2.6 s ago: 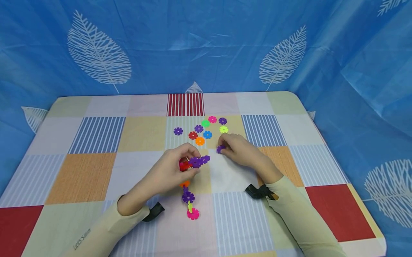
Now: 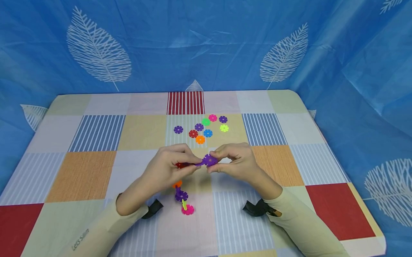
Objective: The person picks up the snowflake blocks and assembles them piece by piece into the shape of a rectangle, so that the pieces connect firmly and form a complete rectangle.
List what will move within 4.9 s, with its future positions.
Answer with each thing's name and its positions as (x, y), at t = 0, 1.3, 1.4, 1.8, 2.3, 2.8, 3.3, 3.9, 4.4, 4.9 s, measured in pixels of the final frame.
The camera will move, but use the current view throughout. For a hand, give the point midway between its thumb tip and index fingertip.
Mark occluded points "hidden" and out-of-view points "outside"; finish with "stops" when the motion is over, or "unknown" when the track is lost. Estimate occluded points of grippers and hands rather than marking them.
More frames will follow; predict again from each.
multicolored snowflake block assembly: (179, 183) (177, 187) (177, 187) (175, 186) (173, 191) (173, 191) (175, 191) (179, 188) stops
purple snowflake block: (209, 160) (205, 162) (205, 162) (202, 161) (200, 162) (200, 161) (201, 159) (200, 154) stops
orange snowflake block: (200, 139) (200, 139) (200, 139) (200, 139) (200, 139) (201, 142) (207, 148) (214, 153) (213, 155) (216, 157)
left hand: (202, 167) (198, 169) (198, 170) (198, 166) (197, 167) (197, 166) (198, 165) (200, 160) stops
right hand: (212, 167) (207, 168) (207, 168) (211, 150) (208, 143) (202, 142) (206, 147) (213, 153) (213, 155) (216, 157)

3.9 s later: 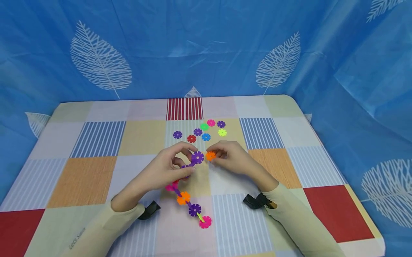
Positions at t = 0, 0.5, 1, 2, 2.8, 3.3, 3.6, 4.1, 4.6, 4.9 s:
multicolored snowflake block assembly: (178, 191) (177, 190) (179, 190) (184, 192) (193, 196) (197, 193) (197, 194) (200, 200) (201, 202) (203, 199)
purple snowflake block: (198, 157) (197, 156) (197, 157) (198, 159) (196, 166) (196, 168) (196, 167) stops
orange snowflake block: (210, 156) (209, 157) (211, 159) (211, 160) (210, 163) stops
left hand: (197, 163) (197, 162) (198, 163) (198, 166) (198, 169) (199, 171) (199, 170) (201, 169) stops
right hand: (211, 157) (211, 158) (214, 160) (213, 164) (212, 168) stops

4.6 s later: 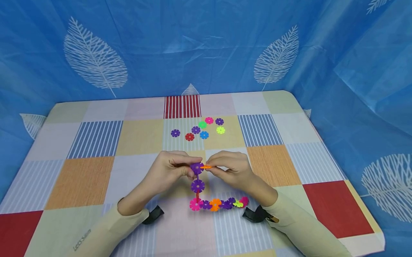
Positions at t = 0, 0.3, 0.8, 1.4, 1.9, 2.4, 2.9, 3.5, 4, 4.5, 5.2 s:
multicolored snowflake block assembly: (199, 201) (201, 198) (197, 198) (190, 197) (188, 196) (185, 193) (199, 192) (193, 188) stops
purple snowflake block: (197, 168) (197, 166) (193, 168) (188, 166) (186, 165) (186, 163) (189, 166) (185, 163) stops
orange snowflake block: (206, 167) (206, 164) (204, 166) (199, 165) (197, 164) (197, 163) stops
blue snowflake block: (204, 135) (204, 135) (204, 135) (204, 135) (204, 136) (209, 146) (212, 156) (209, 160) stops
left hand: (200, 167) (200, 167) (195, 170) (190, 169) (189, 168) (191, 166) (196, 169) (196, 166) stops
right hand: (209, 170) (208, 167) (207, 167) (207, 135) (204, 136) (210, 145) (212, 156) (210, 159) stops

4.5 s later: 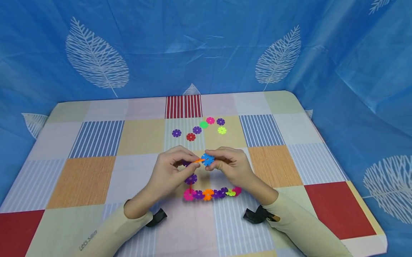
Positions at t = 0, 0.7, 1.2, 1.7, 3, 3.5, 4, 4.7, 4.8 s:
multicolored snowflake block assembly: (194, 191) (193, 190) (192, 190) (193, 192) (193, 190) (189, 196) (187, 196) stops
orange snowflake block: (199, 161) (199, 160) (198, 159) (200, 162) (195, 164) (193, 168) stops
blue snowflake block: (207, 159) (208, 159) (212, 155) (209, 159) (205, 161) (202, 166) stops
neon yellow snowflake block: (222, 130) (222, 130) (222, 130) (222, 130) (222, 130) (222, 130) (221, 130) (225, 137) (226, 139)
right hand: (209, 160) (210, 160) (214, 156) (213, 164) (208, 165) (214, 153) (224, 129) (224, 137) (225, 139)

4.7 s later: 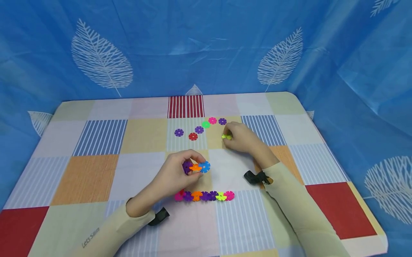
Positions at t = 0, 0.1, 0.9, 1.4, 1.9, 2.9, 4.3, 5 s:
neon yellow snowflake block: (227, 137) (228, 139) (220, 156) (217, 157) (214, 159) (213, 161) (212, 165) (209, 163)
right hand: (226, 137) (227, 139) (221, 158) (220, 159) (217, 161) (216, 164) (212, 166) (213, 142)

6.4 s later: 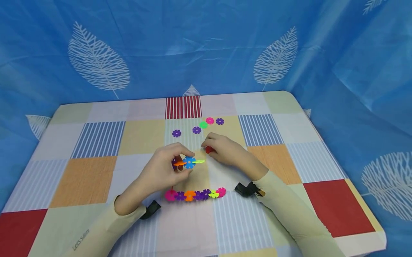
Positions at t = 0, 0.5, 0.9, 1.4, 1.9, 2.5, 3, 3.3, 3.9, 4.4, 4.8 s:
red snowflake block: (209, 150) (218, 152) (218, 154) (217, 154) (209, 155) (208, 160) (207, 162) (206, 164) (204, 161) stops
left hand: (194, 166) (200, 173) (200, 170) (199, 168) (197, 164) (198, 166) (198, 169) stops
right hand: (206, 151) (218, 154) (218, 157) (215, 157) (211, 158) (209, 165) (209, 167) (207, 168) (206, 166) (210, 150) (212, 129)

